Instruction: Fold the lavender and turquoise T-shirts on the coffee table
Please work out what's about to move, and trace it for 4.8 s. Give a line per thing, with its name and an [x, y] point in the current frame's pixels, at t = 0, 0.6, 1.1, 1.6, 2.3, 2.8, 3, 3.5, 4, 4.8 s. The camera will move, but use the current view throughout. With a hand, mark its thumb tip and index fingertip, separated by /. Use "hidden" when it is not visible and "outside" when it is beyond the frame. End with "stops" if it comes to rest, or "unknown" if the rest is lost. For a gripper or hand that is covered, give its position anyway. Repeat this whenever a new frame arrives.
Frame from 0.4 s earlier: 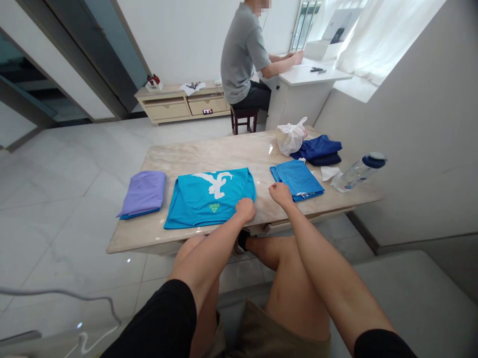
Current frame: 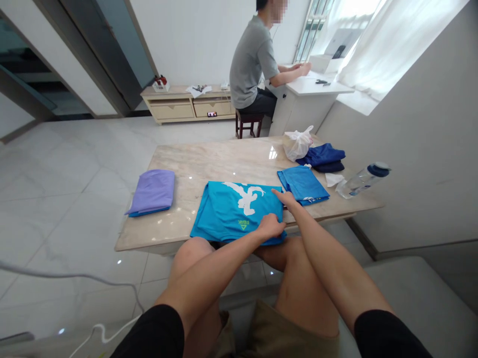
turquoise T-shirt with white print: [239, 212] [225, 211] [221, 212] [222, 212] [220, 215] [222, 213] [221, 214] [222, 210] [222, 211] [221, 181]
left hand: [282, 225]/[281, 232] [227, 222]/[222, 226] [210, 220]/[206, 224] [206, 218]/[203, 226] [215, 198]/[215, 189] [214, 201]/[216, 189] [218, 202]/[217, 190] [207, 200]/[204, 196] [215, 199]/[210, 204] [197, 170]/[190, 174]
right hand: [272, 190]/[278, 195] [234, 180]/[238, 179] [218, 184]/[221, 182] [230, 177]/[230, 183] [235, 187]/[233, 181] [240, 186]/[240, 182] [230, 200]/[235, 188] [245, 198]/[248, 196] [235, 209]/[243, 213] [246, 171]/[252, 174]

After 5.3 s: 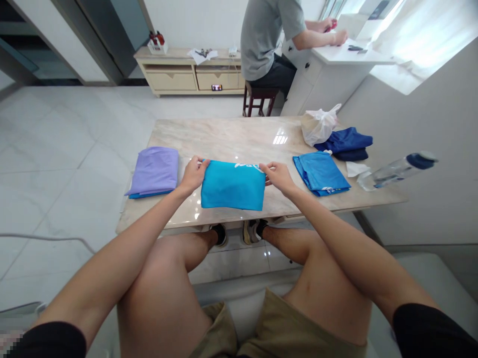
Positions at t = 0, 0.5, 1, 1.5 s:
left hand: [209, 162]/[204, 164] [217, 196]/[207, 198] [220, 192]/[210, 200] [216, 187]/[214, 183]
right hand: [256, 166]/[263, 172] [252, 194]/[260, 202] [255, 184]/[257, 182] [249, 199]/[254, 203]

